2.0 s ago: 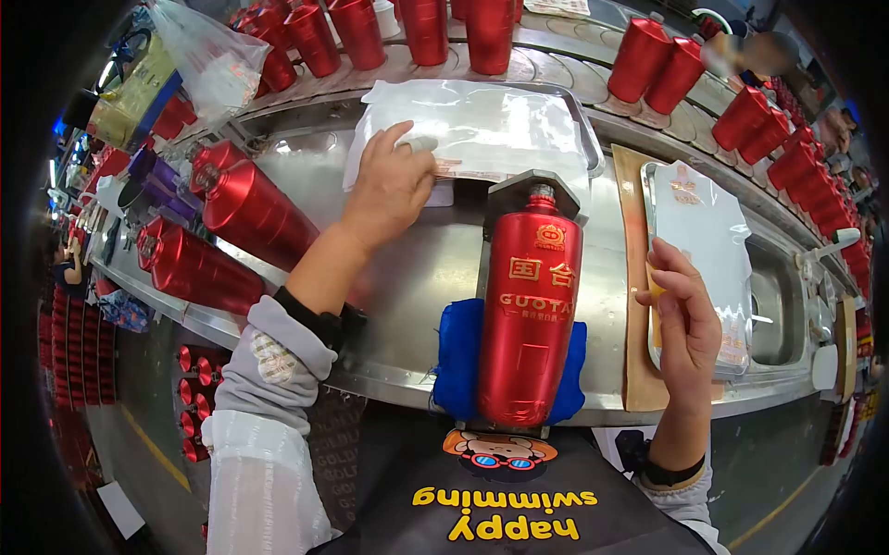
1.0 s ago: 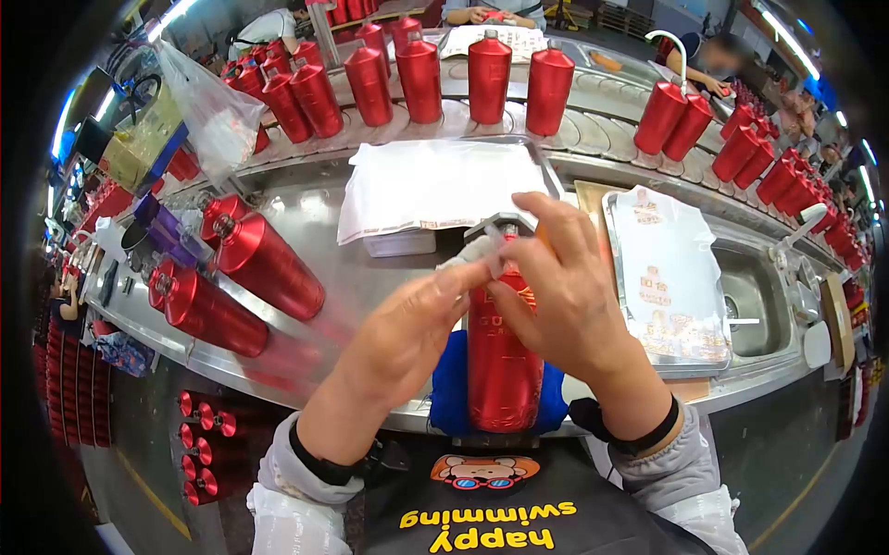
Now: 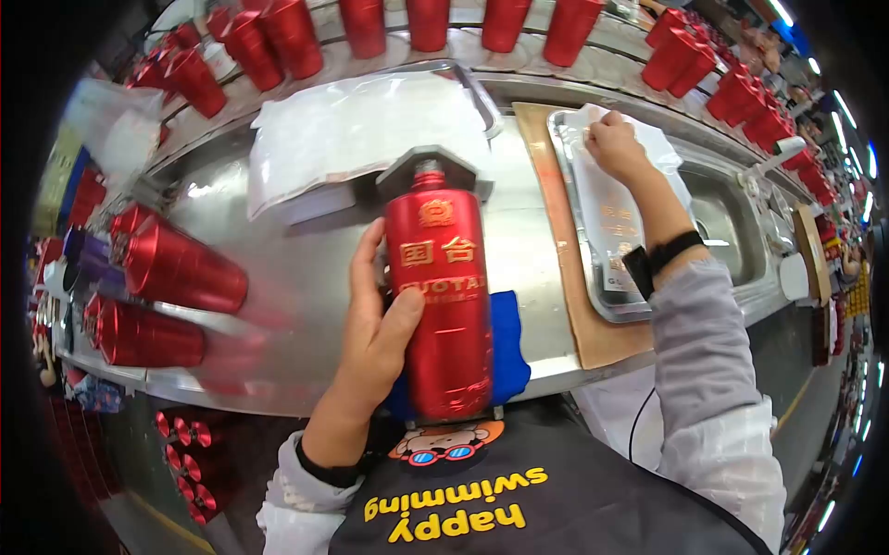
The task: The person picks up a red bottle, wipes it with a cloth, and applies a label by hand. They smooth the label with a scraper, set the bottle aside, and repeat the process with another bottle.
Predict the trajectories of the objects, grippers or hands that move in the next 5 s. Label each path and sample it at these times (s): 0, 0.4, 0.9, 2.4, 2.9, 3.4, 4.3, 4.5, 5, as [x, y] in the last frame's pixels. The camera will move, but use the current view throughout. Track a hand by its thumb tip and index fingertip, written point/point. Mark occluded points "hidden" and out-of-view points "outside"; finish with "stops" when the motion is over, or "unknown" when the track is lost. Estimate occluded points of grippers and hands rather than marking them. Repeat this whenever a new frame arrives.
small square gold label: [539, 232] [456, 363] [451, 350] stops
left hand: [416, 289]/[387, 226] [386, 308]/[383, 245] [448, 361]/[381, 275] [443, 325]/[392, 256] [451, 334]/[390, 256] [442, 327]/[391, 256] [441, 360]/[381, 267] [483, 428]/[477, 354] [433, 421]/[411, 380]
right hand: [589, 144]/[593, 139] [483, 366]/[494, 354] [464, 346]/[483, 337] [474, 339]/[495, 320] [467, 330]/[494, 313] [475, 326]/[494, 313] [514, 302]/[521, 283] [529, 301]/[534, 283] [491, 329]/[495, 311]

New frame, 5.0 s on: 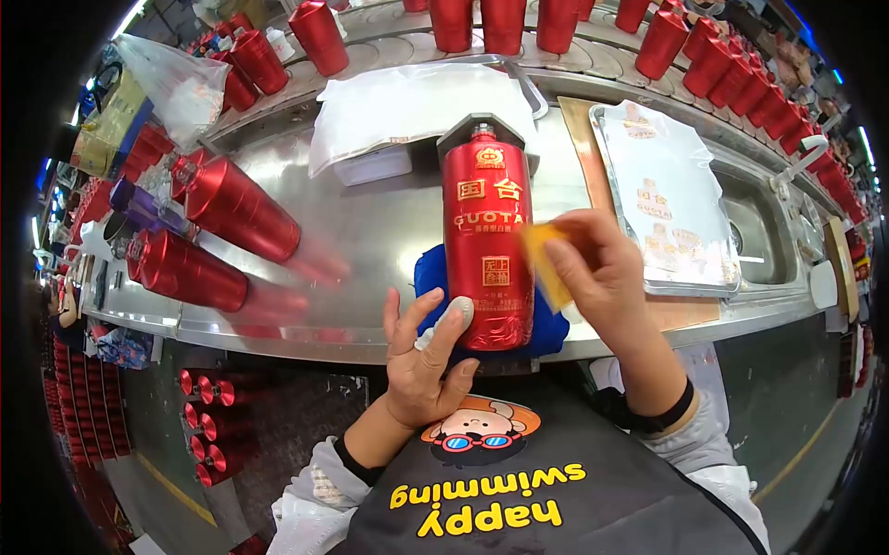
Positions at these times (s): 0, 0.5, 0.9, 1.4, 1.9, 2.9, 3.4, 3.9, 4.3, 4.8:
red bottle: [488, 241] [488, 241] [488, 241] [488, 241] [488, 241] [488, 241] [488, 241] [484, 250] [485, 281] [242, 448]
yellow scraper: [546, 266] [525, 294] [566, 296] [476, 304] [576, 280] [538, 239] [551, 238] [547, 200] [617, 212] [470, 269]
small square gold label: [496, 272] [496, 272] [496, 272] [496, 272] [496, 272] [496, 272] [496, 272] [496, 272] [493, 327] hidden
left hand: [470, 361]/[455, 309] [452, 344]/[418, 271] [499, 340]/[515, 277] [471, 381]/[470, 327] [509, 355]/[531, 295] [468, 233]/[479, 179] [506, 199]/[513, 166] [456, 129]/[470, 148] [461, 143]/[475, 161] [198, 448]/[199, 442]
right hand: [534, 259]/[539, 244] [536, 316]/[542, 290] [569, 287]/[569, 281] [490, 307]/[488, 291] [589, 258]/[588, 251] [544, 207]/[537, 209] [561, 209]/[557, 213] [549, 168]/[548, 171] [631, 180]/[619, 174] [471, 226]/[459, 221]

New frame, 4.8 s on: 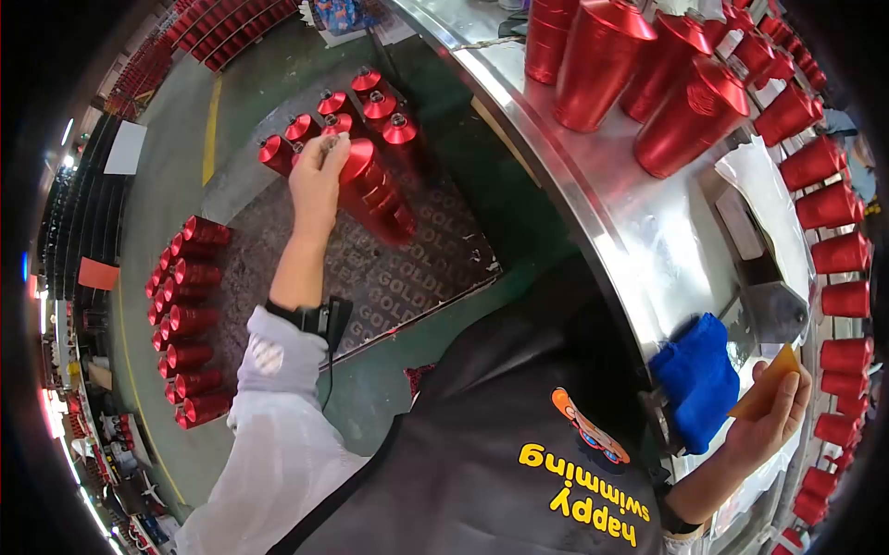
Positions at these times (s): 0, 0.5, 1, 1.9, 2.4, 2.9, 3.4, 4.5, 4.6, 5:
red bottle: [369, 191] [368, 158] hidden hidden hidden hidden hidden hidden hidden hidden
red bottle: hidden hidden hidden [869, 269] [741, 377] [753, 366] stops
yellow scraper: [765, 386] [759, 367] hidden hidden [802, 358] hidden hidden hidden hidden [842, 349]
white cover sheet: [771, 215] [771, 215] [771, 215] [771, 215] [771, 215] [771, 215] [771, 215] [790, 256] [789, 250] [836, 293]
left hand: [342, 141]/[344, 137] [364, 140]/[351, 142] [525, 125]/[533, 99] [777, 254]/[781, 238] [805, 334]/[790, 348] [806, 325]/[785, 303] [736, 163]/[734, 159] [735, 165]/[731, 162] [736, 168]/[730, 164] [768, 221]/[752, 185]
right hand: [795, 381]/[792, 367] [780, 353]/[775, 353] [866, 349]/[868, 327] unknown

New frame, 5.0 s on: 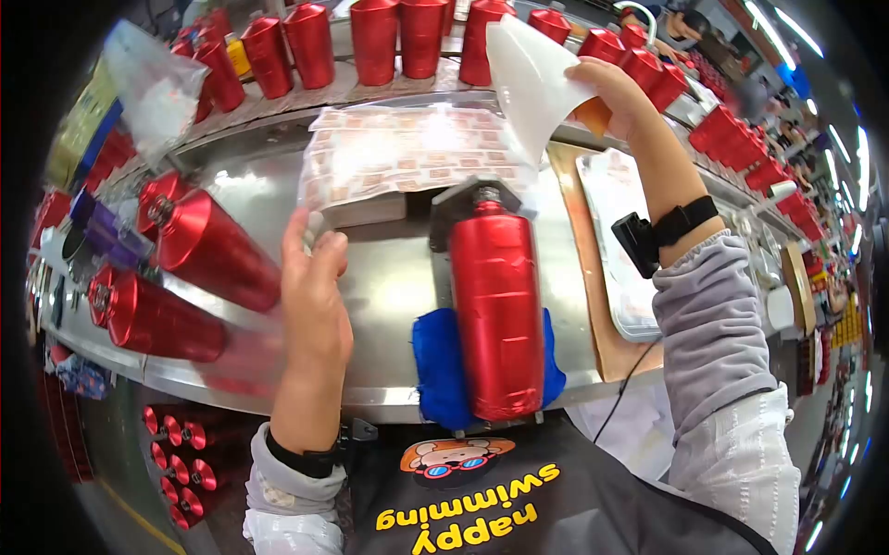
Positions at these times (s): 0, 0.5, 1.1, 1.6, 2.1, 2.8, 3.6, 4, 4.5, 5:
red bottle: [497, 309] [501, 313] [502, 312] [495, 314] [494, 313] [503, 316] [511, 321] [506, 317] [500, 313] [500, 310]
white cover sheet: [533, 83] [766, 362] hidden hidden hidden hidden hidden hidden hidden hidden
large gold GUOTAI label: hidden [693, 305] [693, 305] [697, 294] [699, 203] [663, 225] [554, 286] [537, 279] [527, 269] [525, 267]
left hand: [334, 235]/[312, 208] [473, 259]/[463, 222] [475, 268]/[474, 233] [468, 269]/[462, 236] [478, 269]/[457, 236] [482, 246]/[494, 236] [520, 292]/[457, 226] [518, 303]/[453, 227] [511, 295]/[450, 219] [516, 294]/[453, 217]
right hand: [566, 71]/[555, 69] [769, 409]/[767, 395] [695, 306]/[687, 290] [701, 278]/[705, 282] [696, 193]/[692, 189] [633, 187]/[641, 186] [539, 237]/[550, 240] [539, 240]/[543, 235] [532, 234]/[539, 232] [530, 234]/[539, 235]

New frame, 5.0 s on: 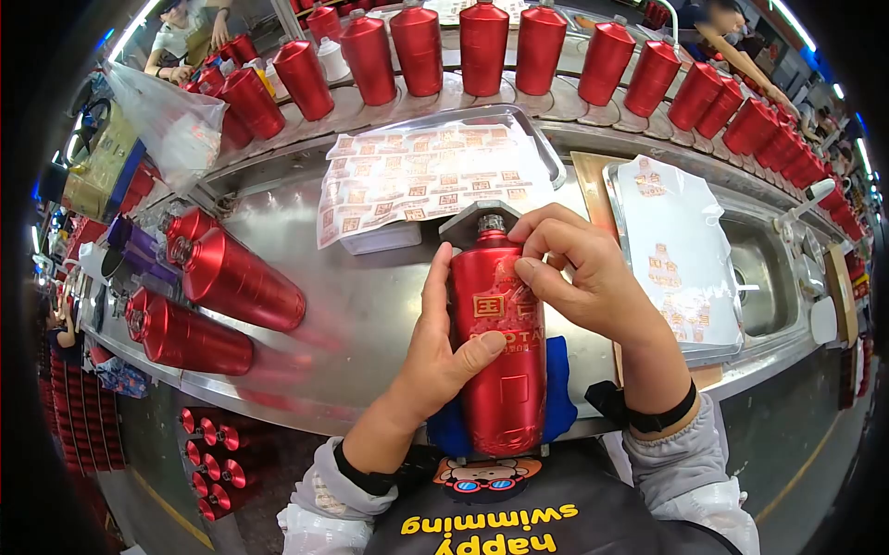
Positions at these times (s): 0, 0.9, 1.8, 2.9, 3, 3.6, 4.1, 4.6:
left hand: [503, 333]/[451, 248] [481, 298]/[456, 243] [472, 282]/[458, 239] [515, 331]/[449, 241] [498, 305]/[457, 238] [499, 257]/[478, 230] [475, 253]/[477, 229] [460, 269]/[468, 237]
right hand: [524, 267]/[535, 266] [524, 296]/[521, 251] [526, 289]/[515, 252] [535, 337]/[528, 255] [541, 314]/[525, 256] [526, 292]/[519, 251] [537, 275]/[523, 254] [513, 294]/[518, 249]

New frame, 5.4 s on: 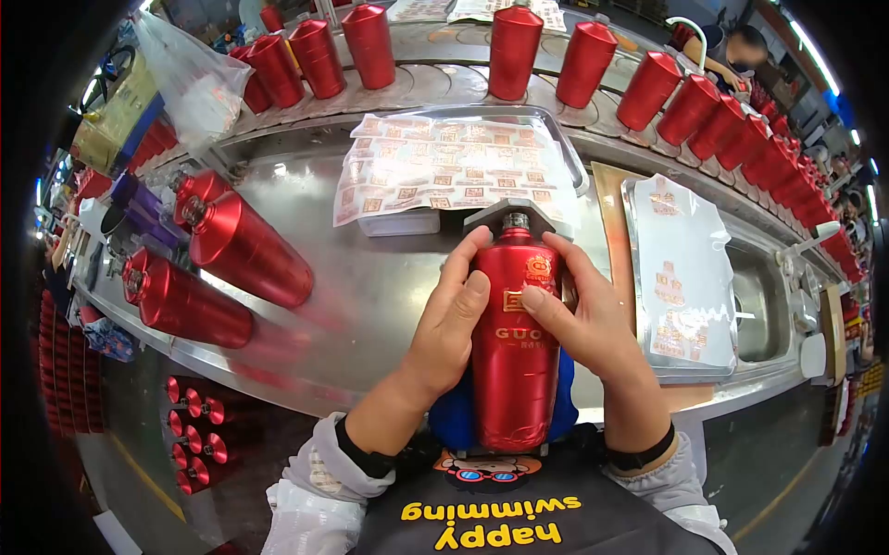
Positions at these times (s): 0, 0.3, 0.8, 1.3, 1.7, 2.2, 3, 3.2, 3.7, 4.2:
yellow scraper: hidden hidden hidden [615, 298] [583, 254] [574, 302] [567, 323] [565, 328] [580, 333] [579, 332]
left hand: [477, 273]/[485, 235] [507, 283]/[493, 235] [518, 281]/[497, 236] [552, 370]/[568, 289] [545, 389]/[559, 322] [547, 298]/[549, 234] [519, 443]/[506, 360] [517, 434]/[488, 360] [520, 412]/[537, 312] [553, 380]/[567, 312]
right hand: [521, 297]/[547, 241] [539, 291]/[548, 242] [557, 289]/[554, 245] [610, 286]/[617, 257] [589, 229]/[594, 217] [575, 276]/[572, 262] [545, 362]/[549, 349] [578, 303]/[572, 290] [590, 313]/[584, 308] [589, 315]/[582, 309]

